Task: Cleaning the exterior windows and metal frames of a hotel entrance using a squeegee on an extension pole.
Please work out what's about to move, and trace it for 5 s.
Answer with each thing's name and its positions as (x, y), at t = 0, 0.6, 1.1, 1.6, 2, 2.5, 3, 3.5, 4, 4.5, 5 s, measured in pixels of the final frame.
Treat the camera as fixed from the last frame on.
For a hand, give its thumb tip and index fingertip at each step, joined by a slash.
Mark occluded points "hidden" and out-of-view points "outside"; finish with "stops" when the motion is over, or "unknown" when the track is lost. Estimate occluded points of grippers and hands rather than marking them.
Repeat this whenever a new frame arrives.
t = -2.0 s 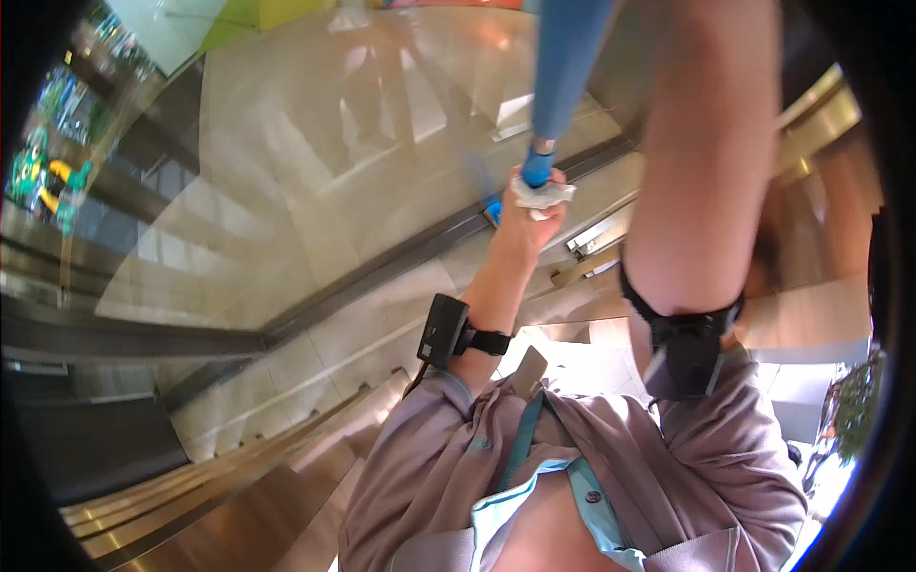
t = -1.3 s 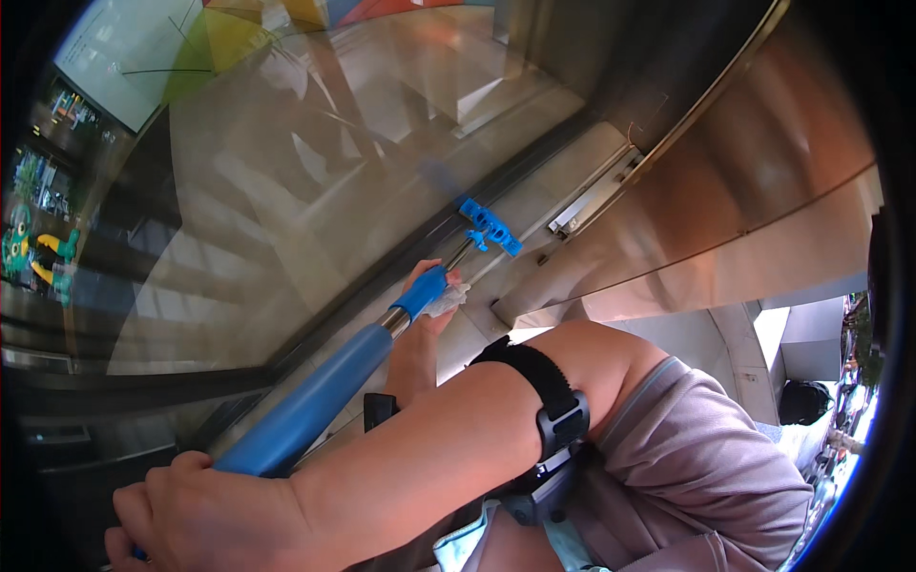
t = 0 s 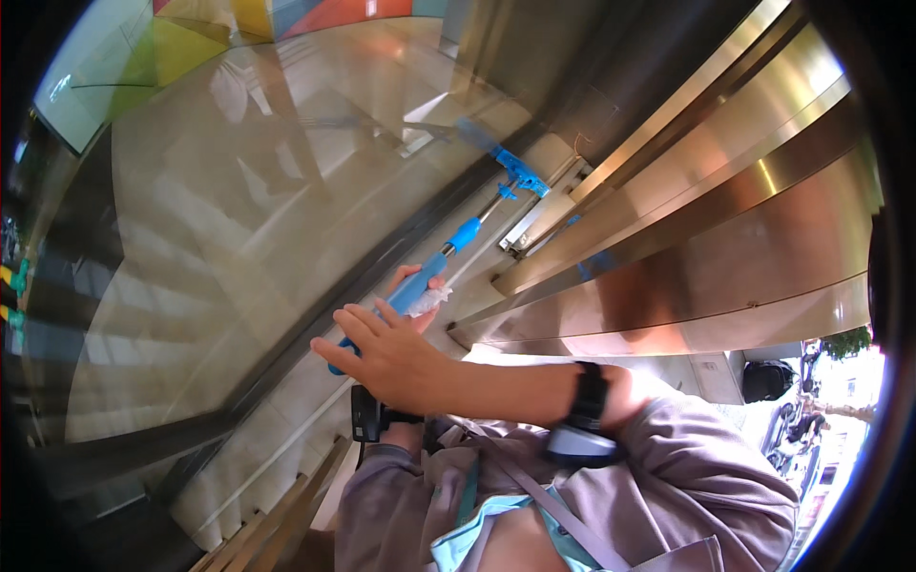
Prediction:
blue squeegee mop on extension pole: (467, 233) (484, 202) (502, 173) (454, 241) (483, 221) (459, 240) (522, 186) (453, 237) (404, 367) (322, 290) (397, 434)
crumpled white tissue: (429, 299) (451, 244) (475, 196) (399, 301) (451, 279) (401, 305) (509, 217) (411, 281) (374, 422) (401, 411) (426, 401)
left hand: (412, 267)/(439, 269) (439, 219)/(461, 224) (467, 170)/(478, 174) (396, 265)/(415, 257) (450, 246)/(463, 243) (397, 269)/(417, 270) (497, 196)/(502, 199) (399, 251)/(411, 251) (324, 394)/(349, 353) (462, 297)/(448, 282) (418, 368)/(401, 366)
right hand: (353, 359)/(324, 341) (650, 406)/(655, 400) (611, 465)/(615, 487) (604, 467)/(622, 463) (593, 471)/(615, 469) (592, 465)/(616, 462) (589, 464)/(614, 464) (603, 440)/(617, 428) (630, 513)/(620, 508) (330, 449)/(302, 414) (394, 495)/(360, 469)

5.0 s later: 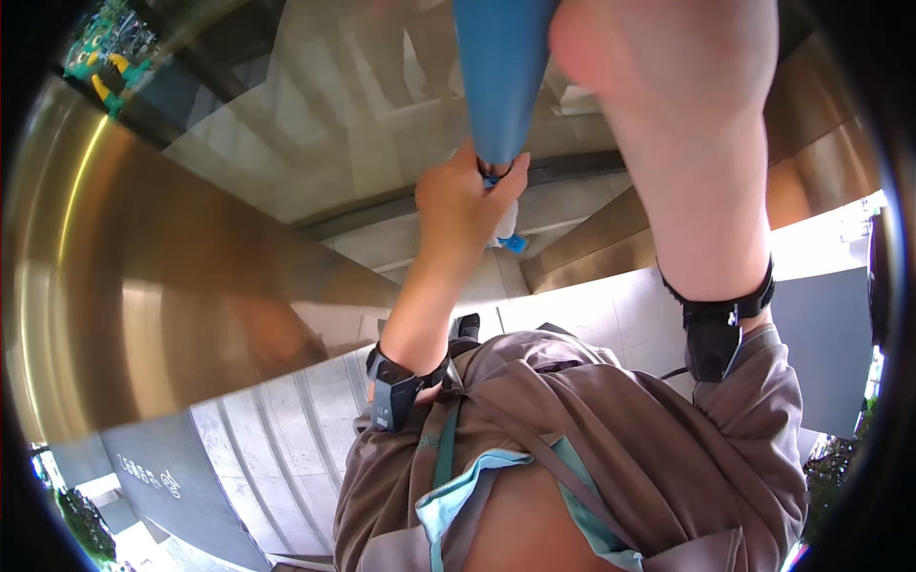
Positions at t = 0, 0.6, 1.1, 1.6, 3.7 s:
blue squeegee mop on extension pole: (495, 160) (513, 270) (529, 292) (604, 336) (639, 303)
crumpled white tissue: (505, 223) (465, 233) (510, 296) (589, 345) (625, 322)
left hand: (525, 167)/(501, 167) (526, 276)/(503, 240) (507, 265)/(509, 278) (594, 308)/(593, 322) (625, 286)/(629, 302)
right hand: outside (807, 375)/(804, 371) (705, 411)/(708, 397) (787, 474)/(794, 466) unknown

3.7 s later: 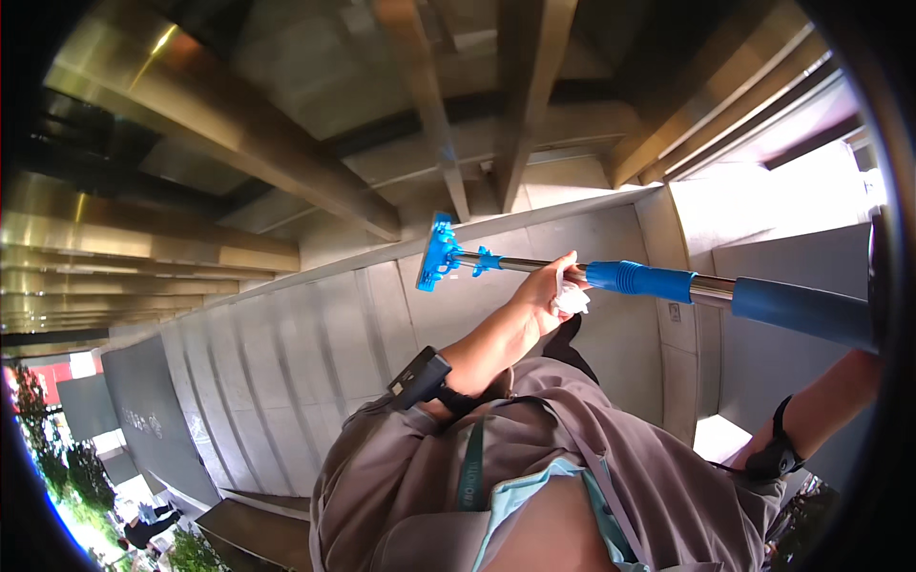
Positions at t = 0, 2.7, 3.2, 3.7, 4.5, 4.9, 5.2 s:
blue squeegee mop on extension pole: (590, 275) (704, 281) (739, 267) (718, 274) (719, 196) (698, 233) (620, 330)
crumpled white tissue: (571, 299) (681, 293) (719, 277) (708, 275) (622, 256) (603, 276) (602, 308)
left hand: (571, 253)/(575, 273) (698, 256)/(697, 272) (737, 244)/(733, 261) (725, 257)/(719, 262) (640, 240)/(636, 248) (621, 265)/(617, 270) (618, 290)/(605, 297)

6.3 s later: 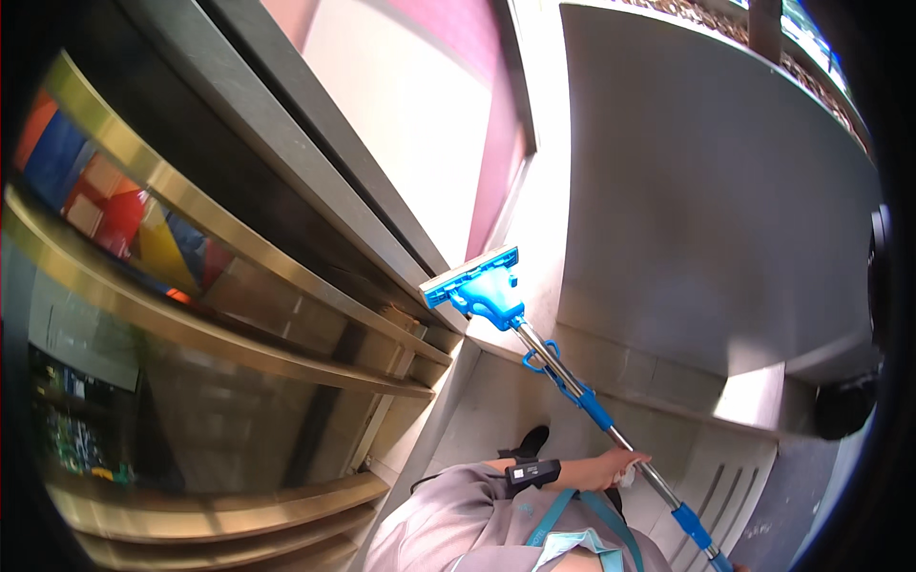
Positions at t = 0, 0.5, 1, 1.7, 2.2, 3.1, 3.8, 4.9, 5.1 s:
blue squeegee mop on extension pole: (653, 478) (620, 366) hidden hidden (672, 341) (668, 347) (612, 319) (567, 335) (601, 363)
crumpled white tissue: (627, 475) (578, 455) (477, 406) (499, 452) (695, 394) (649, 353) (585, 323) (551, 342) (582, 369)
left hand: (648, 455)/(640, 461) (641, 361)/(625, 358) (495, 389)/(463, 361) (483, 426)/(474, 412) (702, 351)/(677, 325) (642, 324)/(642, 328) (583, 300)/(589, 307) (549, 328)/(554, 333) (580, 352)/(582, 360)
right hand: outside/(731, 568) (674, 445)/(679, 432) (557, 184)/(540, 107) outside (721, 423)/(723, 399) (774, 396)/(771, 375) (742, 355)/(734, 332) (669, 377)/(667, 353) (700, 410)/(700, 389)

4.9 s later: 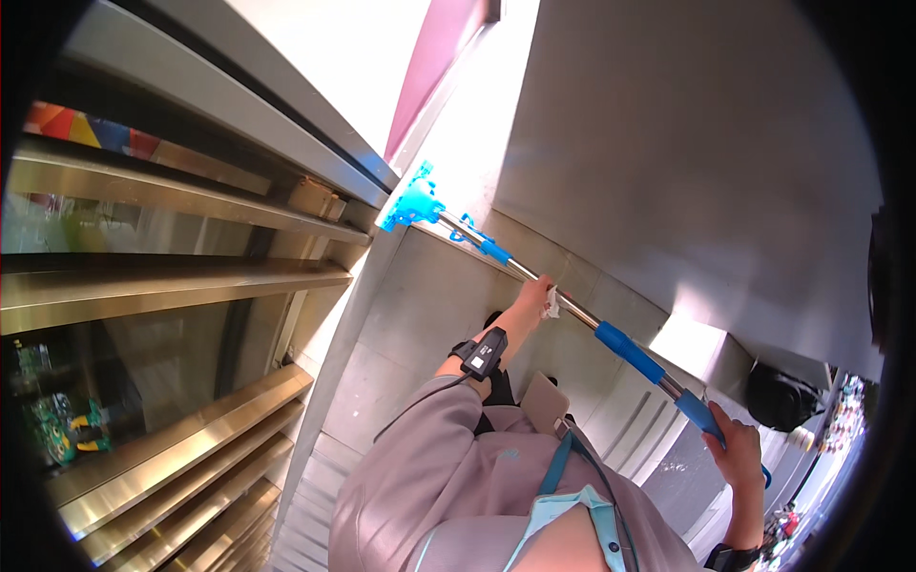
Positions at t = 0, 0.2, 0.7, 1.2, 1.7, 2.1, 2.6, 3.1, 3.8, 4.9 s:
blue squeegee mop on extension pole: (584, 315) (619, 361) (690, 489) (707, 523) (652, 423) (597, 335) (655, 404) (657, 415) (753, 516) (759, 481)
crumpled white tissue: (551, 303) (584, 346) (664, 470) (693, 510) (622, 386) (573, 304) (622, 380) (620, 397) (739, 507) (756, 472)
left hand: (551, 282)/(557, 291) (587, 323)/(586, 334) (672, 457)/(666, 462) (704, 498)/(699, 503) (629, 373)/(623, 380) (569, 281)/(564, 292) (625, 351)/(623, 364) (626, 373)/(624, 385) (746, 499)/(744, 506) (758, 468)/(757, 471)
right hand: (710, 440)/(718, 406) (717, 475)/(727, 448) (720, 556)/(731, 542) outside (692, 525)/(700, 512) (652, 482)/(666, 446) (717, 531)/(727, 501) (718, 513)/(722, 488) (758, 566)/(762, 558) (756, 538)/(756, 533)

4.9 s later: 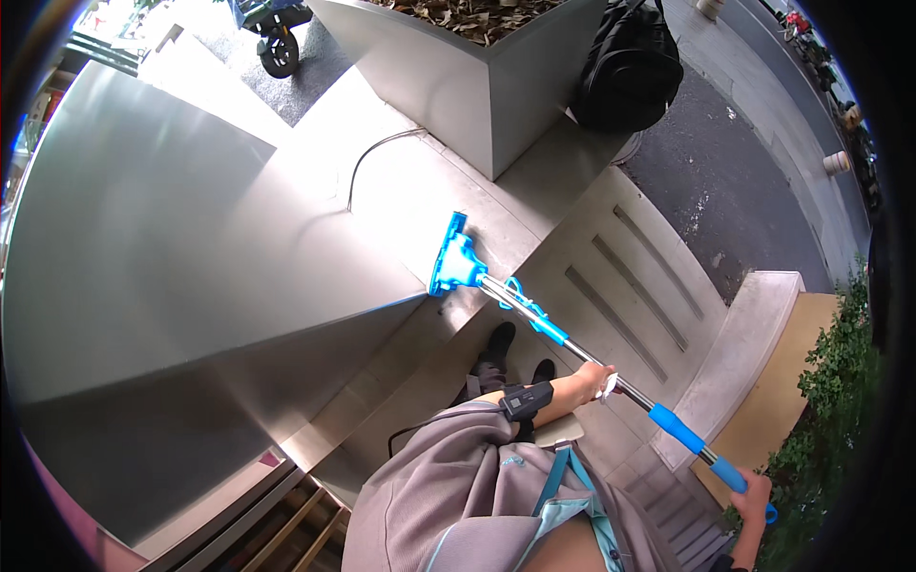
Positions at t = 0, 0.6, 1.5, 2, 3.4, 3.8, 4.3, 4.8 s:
blue squeegee mop on extension pole: (634, 395) (584, 301) (672, 439) (682, 386) (629, 434) (526, 308) (338, 143) (410, 150)
crumpled white tissue: (608, 385) (559, 298) (651, 426) (667, 365) (612, 411) (510, 295) (422, 227) (459, 201)
left hand: (615, 365)/(614, 378) (558, 271)/(557, 285) (660, 409)/(652, 422) (672, 349)/(660, 353) (613, 401)/(610, 409) (500, 269)/(502, 275) (411, 212)/(420, 217) (447, 175)/(466, 183)
right hand: (739, 490)/(741, 471) (712, 401)/(709, 381) (711, 541)/(718, 532) (682, 510)/(687, 495) (686, 519)/(691, 503) (646, 436)/(650, 403) (447, 208)/(455, 183) (564, 276)/(564, 240)

